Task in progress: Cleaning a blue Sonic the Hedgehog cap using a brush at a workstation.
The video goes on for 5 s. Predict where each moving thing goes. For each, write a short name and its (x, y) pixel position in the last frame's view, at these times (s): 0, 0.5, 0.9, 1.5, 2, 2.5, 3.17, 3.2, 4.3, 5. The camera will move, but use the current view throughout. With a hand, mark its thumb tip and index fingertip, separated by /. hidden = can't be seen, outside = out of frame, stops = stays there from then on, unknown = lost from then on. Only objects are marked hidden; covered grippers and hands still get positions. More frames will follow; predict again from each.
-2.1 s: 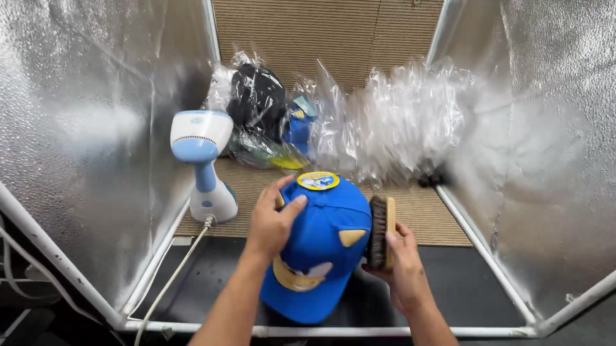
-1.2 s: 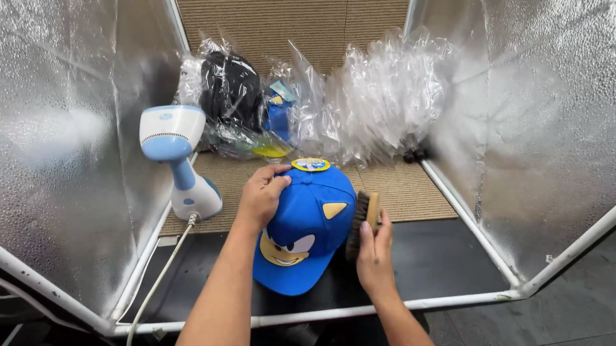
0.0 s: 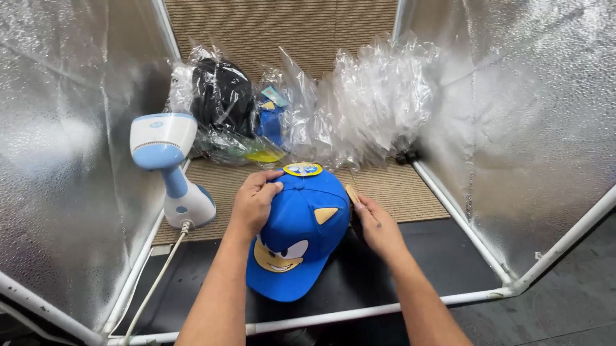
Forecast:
blue Sonic the Hedgehog cap: (296, 232) (297, 232) (298, 236) (297, 233) (293, 233) (295, 233) (296, 230) (295, 227) (319, 225) (317, 221)
wooden bristle brush: (354, 207) (359, 205) (353, 202) (356, 195) (317, 189) (371, 189) (349, 221) (346, 219) (303, 270) (356, 248)
right hand: (359, 201)/(358, 190) (362, 203)/(361, 193) (354, 199)/(354, 189) (355, 192)/(354, 186) (325, 205)/(325, 182) (375, 197)/(367, 178) (347, 236)/(368, 209) (348, 233)/(367, 209) (320, 290)/(311, 263) (364, 265)/(355, 244)

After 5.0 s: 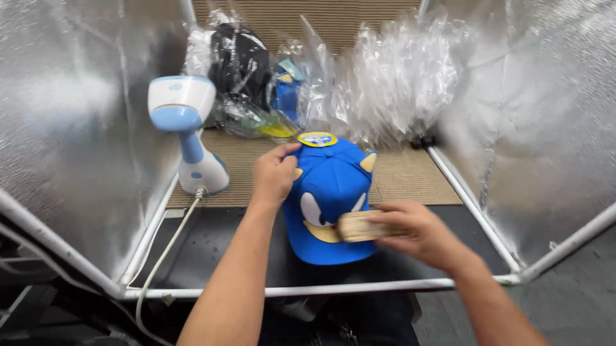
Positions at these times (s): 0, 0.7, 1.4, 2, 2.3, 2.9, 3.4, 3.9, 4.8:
blue Sonic the Hedgehog cap: (332, 197) (335, 196) (333, 197) (333, 201) (330, 201) (333, 188) (342, 191) (352, 202) (333, 209)
wooden bristle brush: (371, 226) (370, 247) (422, 213) (396, 228) (368, 243) (331, 209) (391, 142) (317, 163) (278, 179)
left hand: (291, 162)/(300, 147) (296, 159)/(305, 149) (296, 160)/(305, 148) (296, 163)/(305, 151) (293, 163)/(307, 152) (291, 163)/(302, 149) (296, 160)/(307, 149) (334, 158)/(294, 147) (292, 181)/(256, 164)
right hand: (378, 242)/(370, 222) (379, 263)/(371, 240) (424, 238)/(421, 215) (400, 246)/(397, 219) (383, 255)/(379, 223) (346, 226)/(347, 193) (381, 155)/(395, 136) (337, 173)/(329, 165) (363, 167)/(375, 161)

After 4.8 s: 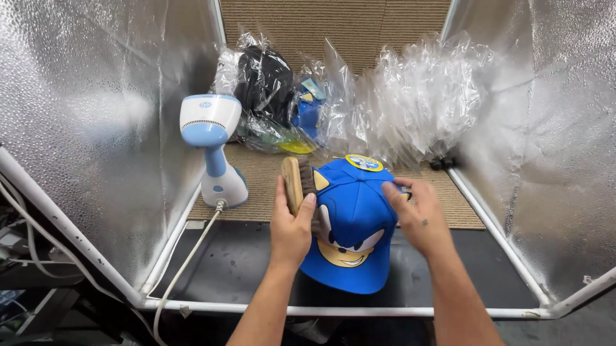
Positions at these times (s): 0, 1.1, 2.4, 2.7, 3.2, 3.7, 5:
blue Sonic the Hedgehog cap: (350, 223) (374, 229) (351, 219) (354, 221) (349, 221) (348, 223) (363, 225)
wooden bristle brush: (297, 190) (373, 198) (293, 216) (329, 241) (303, 218) (279, 216) (350, 185)
left hand: (312, 193)/(277, 175) (363, 206)/(355, 173) (293, 225)/(300, 203) (316, 242)/(337, 230) (308, 235)/(310, 206) (269, 221)/(296, 203) (353, 205)/(336, 173)
right hand: (383, 183)/(395, 177) (341, 154)/(337, 157) (341, 155)/(339, 158) (341, 154)/(341, 158) (345, 157)/(338, 160) stops

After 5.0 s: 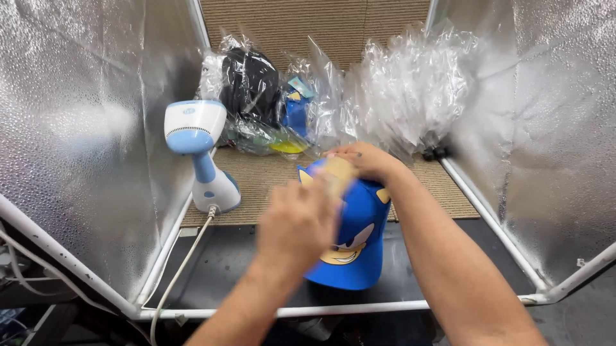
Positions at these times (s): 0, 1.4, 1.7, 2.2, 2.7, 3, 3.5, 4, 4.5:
blue Sonic the Hedgehog cap: (353, 221) (345, 217) (345, 216) (354, 217) (353, 206) (344, 207) (332, 217) stops
wooden bristle brush: (332, 183) (287, 229) (332, 243) (351, 211) (357, 224) (371, 243) (334, 266) (375, 275) (265, 233)
left hand: (336, 203)/(317, 172) (278, 246)/(289, 222) (314, 250)/(337, 237) (350, 230)/(336, 193) (350, 232)/(346, 202) (363, 254)/(373, 228) (328, 288)/(328, 251) (377, 293)/(364, 267) (267, 253)/(265, 230)

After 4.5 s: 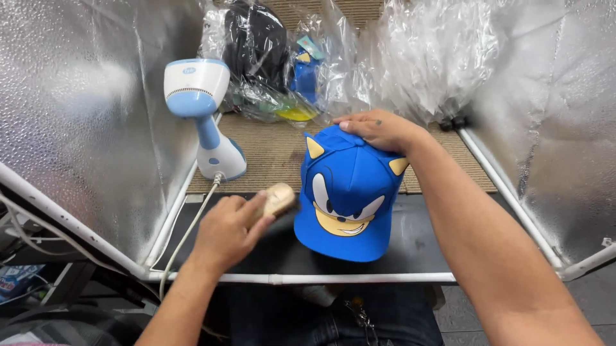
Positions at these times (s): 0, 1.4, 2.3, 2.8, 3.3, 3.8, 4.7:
blue Sonic the Hedgehog cap: (349, 191) (342, 205) (342, 205) (354, 206) (369, 197) stops
wooden bristle brush: (272, 205) (287, 150) (301, 198) (342, 180) (337, 171) (331, 146) (320, 186)
left hand: (275, 226)/(272, 202) (274, 139)/(277, 141) (294, 203)/(284, 186) (349, 202)/(329, 175) (346, 189)/(324, 161) (338, 161)/(321, 148) (335, 208)/(305, 185)
right hand: (340, 123)/(334, 124) (405, 80)/(397, 73) (354, 188)/(348, 146) (395, 171)/(383, 169) (388, 170)/(364, 142) (390, 165)/(376, 140) (393, 166)/(377, 140)

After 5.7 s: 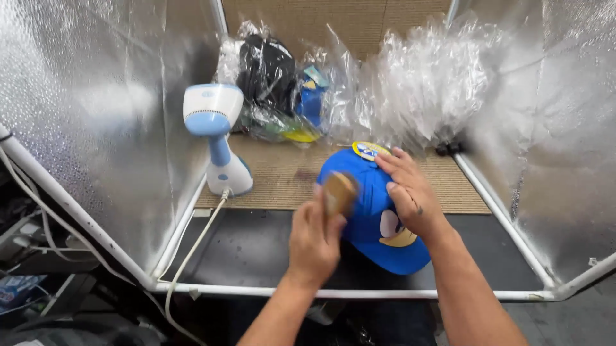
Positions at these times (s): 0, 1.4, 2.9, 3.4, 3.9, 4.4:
wooden bristle brush: (337, 198) (334, 185) (355, 179) (316, 208) (324, 203) (289, 191)
left hand: (340, 225)/(316, 195) (347, 200)/(326, 178) (351, 187)/(337, 169) (331, 230)/(306, 202) (327, 219)/(304, 189) (291, 177)/(285, 185)

